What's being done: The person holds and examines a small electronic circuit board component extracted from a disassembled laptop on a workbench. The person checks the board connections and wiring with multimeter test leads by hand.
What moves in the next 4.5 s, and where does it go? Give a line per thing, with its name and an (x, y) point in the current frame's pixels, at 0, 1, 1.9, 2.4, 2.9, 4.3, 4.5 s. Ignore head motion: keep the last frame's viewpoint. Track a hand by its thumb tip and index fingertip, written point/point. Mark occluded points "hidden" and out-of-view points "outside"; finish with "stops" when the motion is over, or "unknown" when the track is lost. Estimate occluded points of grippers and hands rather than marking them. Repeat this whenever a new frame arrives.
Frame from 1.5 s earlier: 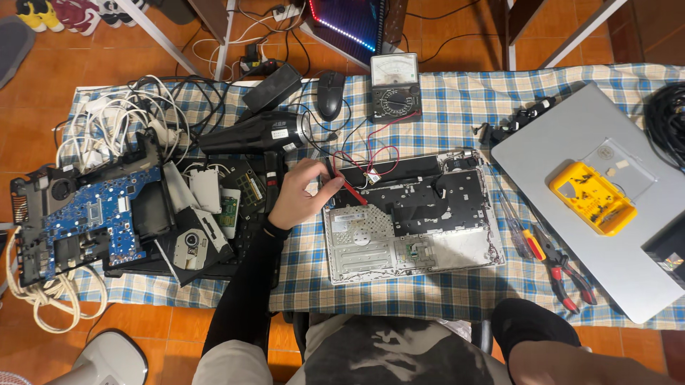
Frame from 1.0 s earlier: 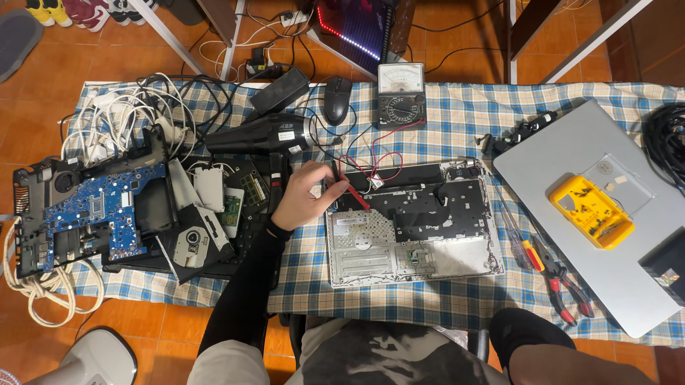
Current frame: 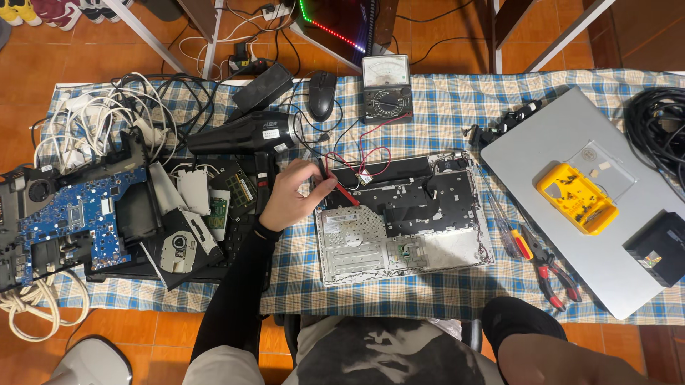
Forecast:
red multimeter test probe: (344, 191) (388, 168) (409, 141) (440, 112) (440, 122) (429, 121) (429, 121)
black multimeter test probe: (323, 168) (324, 158) (348, 151) stops
left hand: (334, 184)/(325, 185) (330, 170)/(328, 150) (339, 165)/(340, 153) (332, 173)/(334, 169) (332, 173)/(333, 171) (332, 213)/(324, 176) (332, 212)/(324, 181)
right hand: (610, 340)/(608, 345) (383, 181)/(383, 179) (432, 164)/(429, 150) (437, 133)/(438, 132) (454, 144)/(454, 144) (449, 166)/(448, 141) (449, 166)/(448, 140)

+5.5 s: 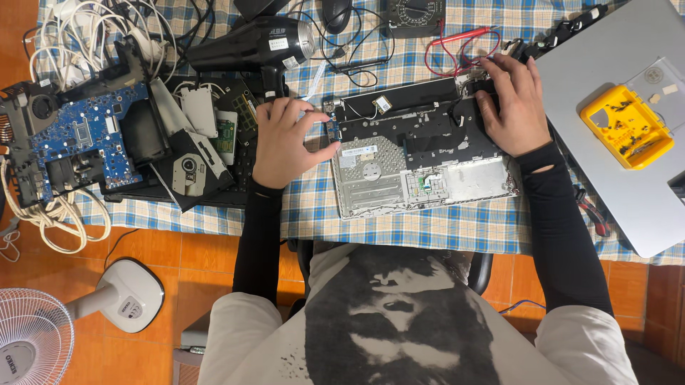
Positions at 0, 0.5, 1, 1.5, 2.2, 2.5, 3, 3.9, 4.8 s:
small blue circuit board: (333, 130) (332, 130) (334, 130) (333, 131) (319, 115) (328, 109) (428, 103) (428, 104) (433, 109)
left hand: (338, 144)/(322, 122) (338, 143)/(324, 116) (338, 142)/(324, 116) (339, 143)/(325, 117) (324, 132)/(309, 106) (315, 115)/(341, 96) (399, 91)/(435, 114) (406, 106)/(419, 102) (418, 128)/(424, 100)
right hand: (479, 95)/(484, 63) (481, 94)/(486, 59) (482, 94)/(486, 61) (482, 96)/(486, 62) (478, 94)/(486, 58) (482, 89)/(495, 52) (443, 113)/(445, 98) (441, 121)/(444, 112) (437, 127)/(439, 105)

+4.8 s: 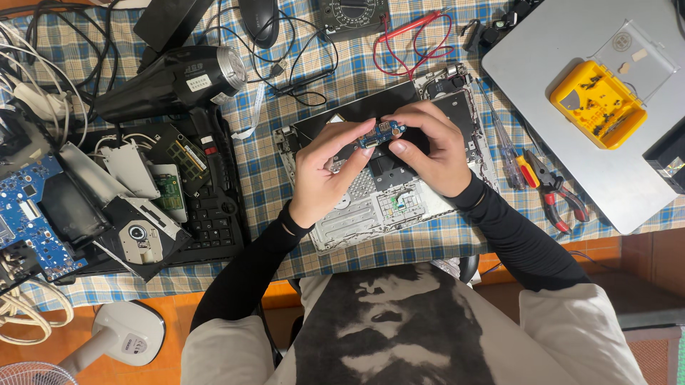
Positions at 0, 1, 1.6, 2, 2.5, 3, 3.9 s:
small blue circuit board: (381, 134) (376, 131) (373, 129) (374, 126) (373, 129) (370, 130) (372, 122)
left hand: (369, 153)/(370, 121) (366, 148)/(361, 110) (365, 145)/(359, 105) (364, 145)/(360, 103) (365, 148)/(363, 104) (366, 147)/(366, 110) (369, 144)/(365, 91)

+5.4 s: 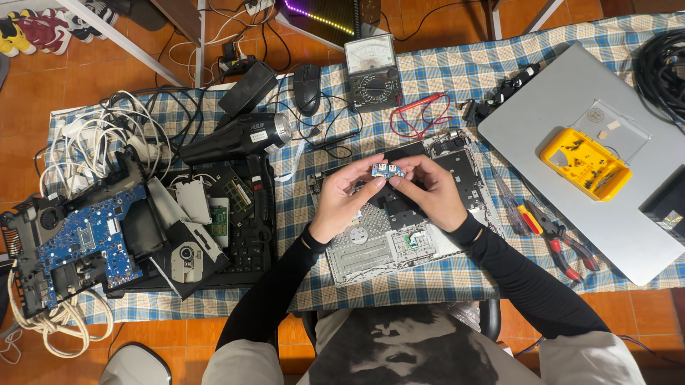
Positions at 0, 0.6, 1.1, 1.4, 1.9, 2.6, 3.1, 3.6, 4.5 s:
left hand: (382, 184)/(383, 155) (380, 181)/(381, 160) (379, 183)/(379, 172) (377, 182)/(378, 172) (375, 181)/(377, 171) (375, 181)/(377, 166) stops
right hand: (395, 184)/(395, 166) (396, 184)/(395, 173) (395, 187)/(395, 182) (394, 189)/(394, 185) (399, 187)/(397, 185) (396, 184)/(395, 172) stops

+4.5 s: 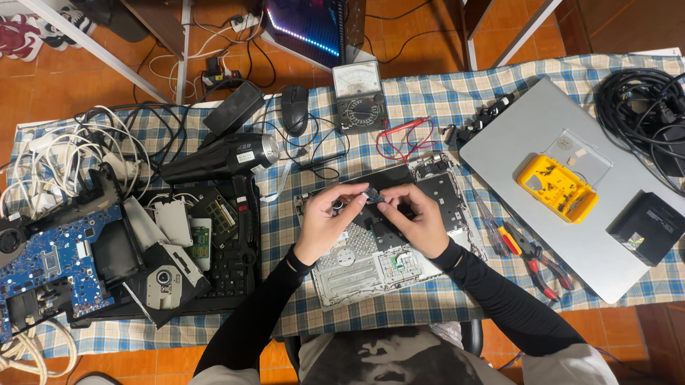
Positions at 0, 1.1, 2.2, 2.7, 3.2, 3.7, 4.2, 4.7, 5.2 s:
right hand: (383, 209)/(384, 195) (382, 214)/(377, 186) (380, 215)/(375, 186) (380, 215)/(376, 186) (380, 216)/(375, 187) (380, 215)/(376, 186) (380, 216)/(375, 187) (378, 218)/(373, 187) (377, 222)/(372, 188)

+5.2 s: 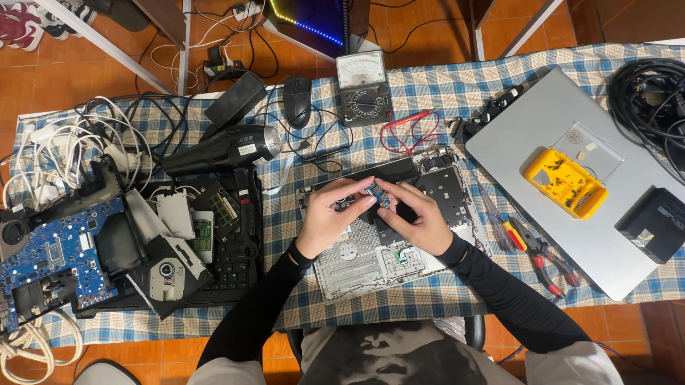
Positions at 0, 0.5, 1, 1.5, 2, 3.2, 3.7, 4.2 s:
left hand: (371, 202)/(372, 177) (371, 203)/(373, 177) (370, 203)/(373, 177) (369, 202)/(373, 176) (369, 202)/(373, 179) (370, 201)/(372, 172) (375, 206)/(374, 173) (375, 206)/(377, 193)
right hand: (381, 215)/(377, 180) (381, 215)/(378, 180) (381, 216)/(378, 181) (382, 215)/(379, 179) (381, 216)/(379, 180) (382, 212)/(381, 189) (384, 208)/(388, 201) (386, 207)/(387, 196)

